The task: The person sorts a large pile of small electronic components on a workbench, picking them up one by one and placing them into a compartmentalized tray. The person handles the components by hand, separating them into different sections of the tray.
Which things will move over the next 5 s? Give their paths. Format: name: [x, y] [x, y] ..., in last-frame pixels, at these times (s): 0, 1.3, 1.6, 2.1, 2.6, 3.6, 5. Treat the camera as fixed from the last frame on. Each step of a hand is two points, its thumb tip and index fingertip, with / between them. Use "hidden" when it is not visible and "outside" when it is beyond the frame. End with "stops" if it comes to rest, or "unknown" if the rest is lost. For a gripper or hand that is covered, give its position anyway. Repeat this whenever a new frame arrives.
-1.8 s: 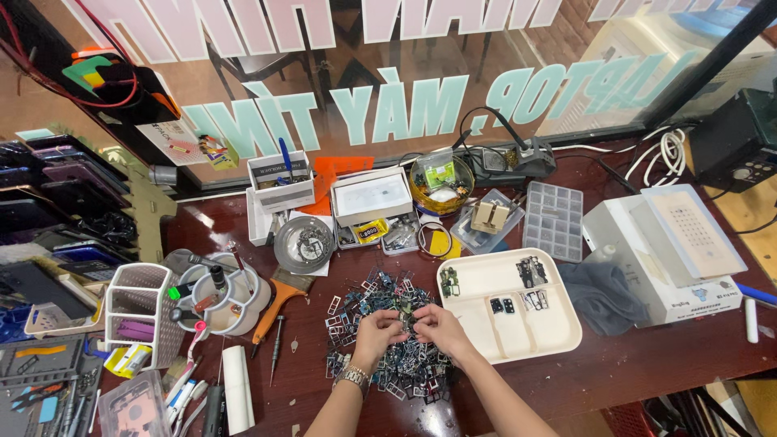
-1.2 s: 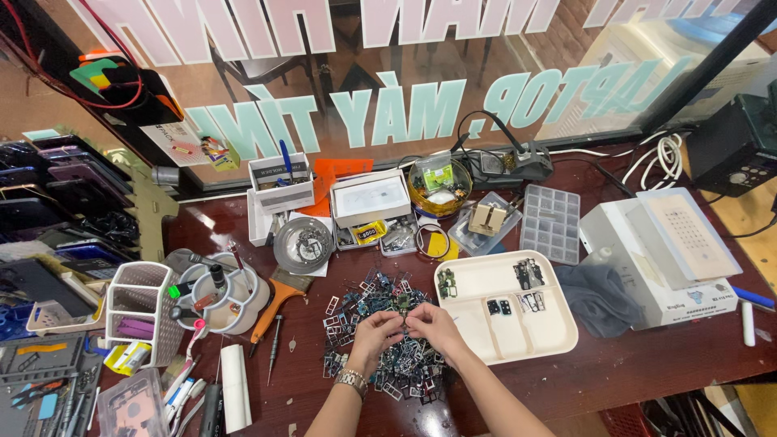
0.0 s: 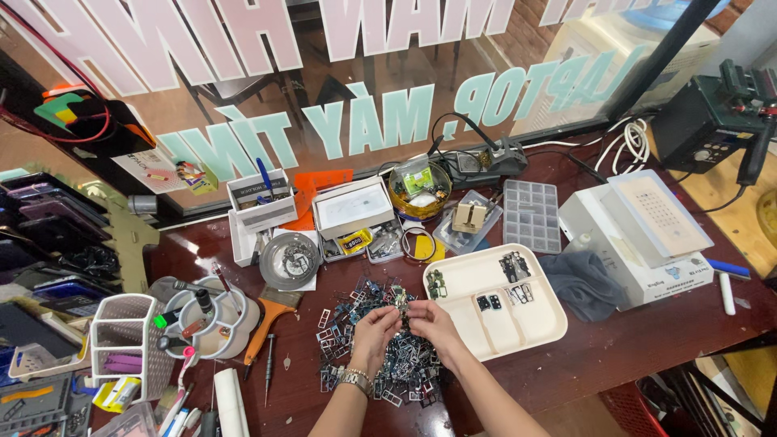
olive-green SIM card tray: [399, 299] [440, 284] [441, 281] [511, 268] hidden hidden hidden
left hand: [395, 312]/[394, 309] [434, 291]/[433, 288] [437, 288]/[435, 284] [510, 283]/[509, 274] [487, 281]/[484, 276] [372, 332]/[371, 321] [372, 315]/[373, 315]
right hand: [411, 319]/[410, 305] [447, 285]/[447, 283] [449, 285]/[449, 281] [522, 266]/[524, 262] [497, 275]/[497, 275] [390, 344]/[384, 318] [388, 320]/[384, 318]

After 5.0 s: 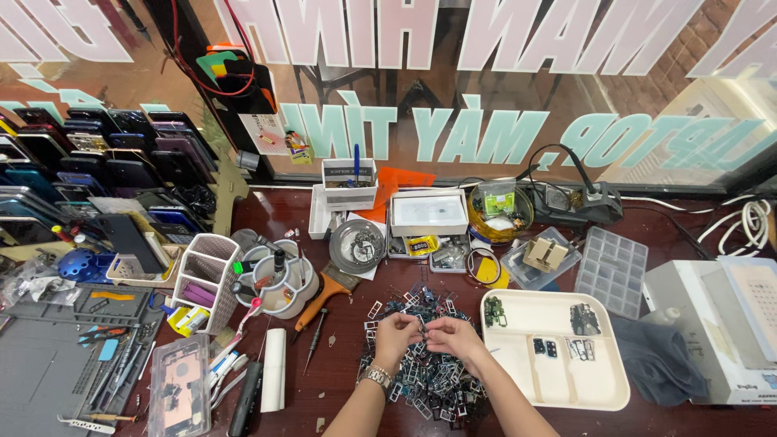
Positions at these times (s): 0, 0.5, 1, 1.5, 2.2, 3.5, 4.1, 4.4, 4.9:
silver SIM card tray: [421, 327] [434, 320] [451, 315] [473, 323] [577, 348] hidden hidden hidden hidden
left hand: [417, 321]/[417, 321] [425, 313]/[427, 316] [443, 322]/[442, 314] [473, 323]/[470, 321] [567, 366]/[568, 354] [422, 332]/[422, 326] [425, 346]/[422, 336] [425, 351]/[414, 324] [420, 348]/[416, 329]
right hand: [432, 331]/[428, 328] [447, 327]/[443, 321] [464, 323]/[461, 319] [476, 329]/[475, 327] [585, 355]/[590, 352] [454, 363]/[453, 345] [464, 342]/[469, 332] [445, 352]/[466, 320] [450, 347]/[455, 333]

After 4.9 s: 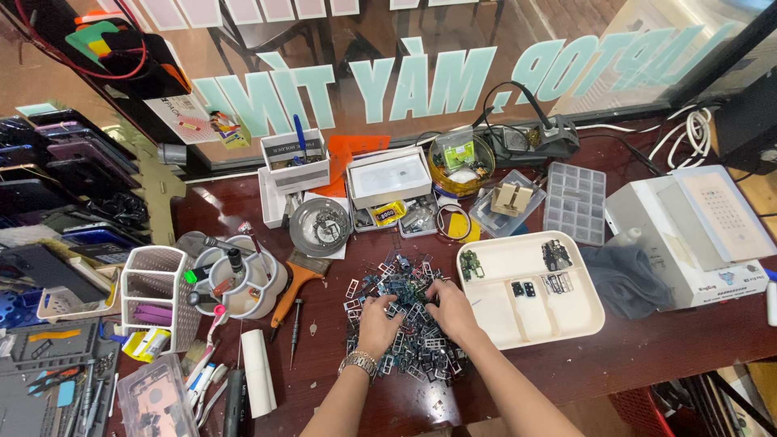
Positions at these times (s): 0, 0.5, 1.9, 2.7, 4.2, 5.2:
thin dark phone button strip: hidden [431, 302] [428, 298] [424, 302] [467, 303] hidden
left hand: [400, 316]/[393, 298] [419, 310]/[417, 297] [427, 305]/[429, 301] [415, 305]/[415, 298] [438, 291]/[440, 290] [405, 294]/[408, 291]
right hand: [429, 309]/[432, 294] [436, 305]/[437, 300] [435, 296]/[432, 295] [431, 302]/[434, 298] [485, 278]/[479, 274] [433, 314]/[436, 300]

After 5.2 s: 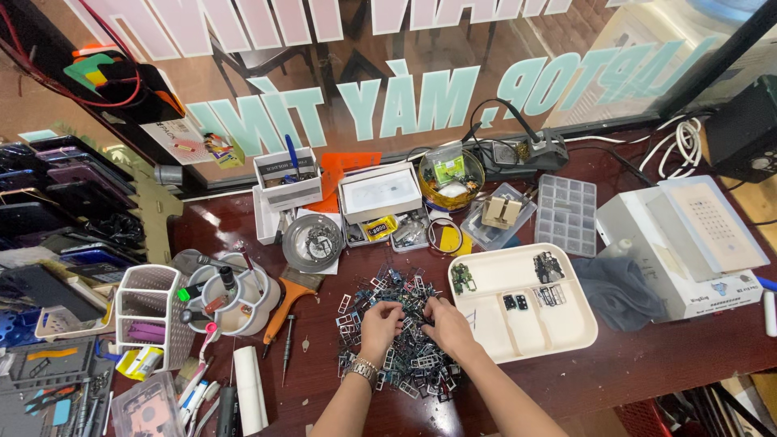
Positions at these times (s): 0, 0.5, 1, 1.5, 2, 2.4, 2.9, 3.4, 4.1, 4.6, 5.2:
thin pinkish phone button strip: hidden [423, 314] [426, 307] [426, 306] [442, 300] [480, 312] hidden hidden hidden hidden hidden
left hand: [399, 309]/[402, 306] [418, 311]/[423, 308] [426, 314]/[428, 304] [421, 311]/[424, 300] [442, 304]/[438, 298] [458, 304]/[455, 296] [434, 296]/[434, 292] [405, 315]/[405, 309] [409, 314]/[409, 310] [423, 316]/[425, 312] [424, 304]/[426, 299]
right hand: [426, 329]/[430, 314] [428, 313]/[425, 312] [429, 311]/[429, 302] [433, 304]/[430, 303] [446, 301]/[443, 298] [483, 314]/[482, 311] [478, 319]/[464, 315] [432, 329]/[433, 317] [429, 325]/[432, 318] [428, 317]/[430, 319] [437, 301]/[436, 306]

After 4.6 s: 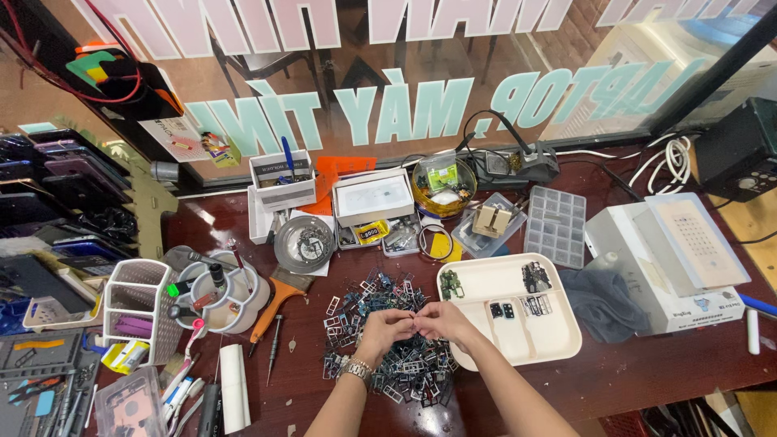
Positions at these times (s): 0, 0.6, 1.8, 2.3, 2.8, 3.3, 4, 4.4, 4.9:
thin metallic phone button strip: [414, 317] [422, 310] [451, 310] [446, 312] [453, 317] hidden hidden hidden hidden
left hand: [411, 320]/[413, 316] [411, 308]/[414, 303] [445, 309]/[442, 306] [435, 306]/[438, 299] [412, 303]/[411, 304] [373, 316]/[373, 313] [384, 320]/[383, 309] [386, 325]/[381, 318] [392, 312]/[390, 305]
right hand: [416, 321]/[417, 323] [424, 305]/[424, 310] [458, 305]/[455, 307] [454, 318]/[455, 314] [456, 317]/[460, 312] [398, 326]/[399, 314] [393, 316]/[395, 313] [406, 310]/[408, 309] [408, 312]/[409, 310]

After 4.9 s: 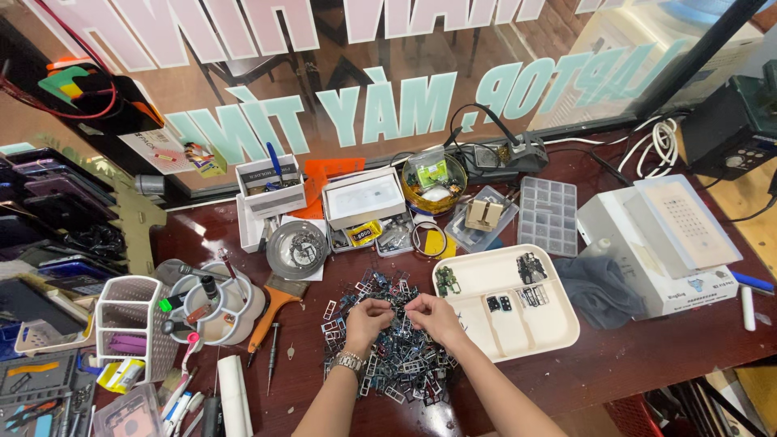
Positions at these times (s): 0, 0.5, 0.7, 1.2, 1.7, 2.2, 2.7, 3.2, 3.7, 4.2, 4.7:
pale lilac SIM card tray: [399, 310] [417, 300] [423, 303] [437, 301] [529, 299] [542, 299] hidden hidden hidden hidden hidden
left hand: [392, 314]/[389, 307] [394, 312]/[392, 304] [398, 310]/[394, 304] [435, 303]/[435, 303] [521, 306]/[520, 302] [538, 313]/[536, 298] [492, 298]/[497, 293] [410, 312]/[417, 307] [370, 328]/[373, 323] [363, 334]/[367, 329] [391, 330]/[392, 330]
right hand: [408, 313]/[408, 311] [423, 303]/[419, 304] [428, 303]/[425, 303] [444, 300]/[441, 295] [532, 307]/[538, 301] [552, 296]/[553, 293] [510, 291]/[509, 291] [430, 312]/[428, 308] [402, 345]/[397, 320] [393, 341]/[398, 334] [400, 317]/[400, 317]

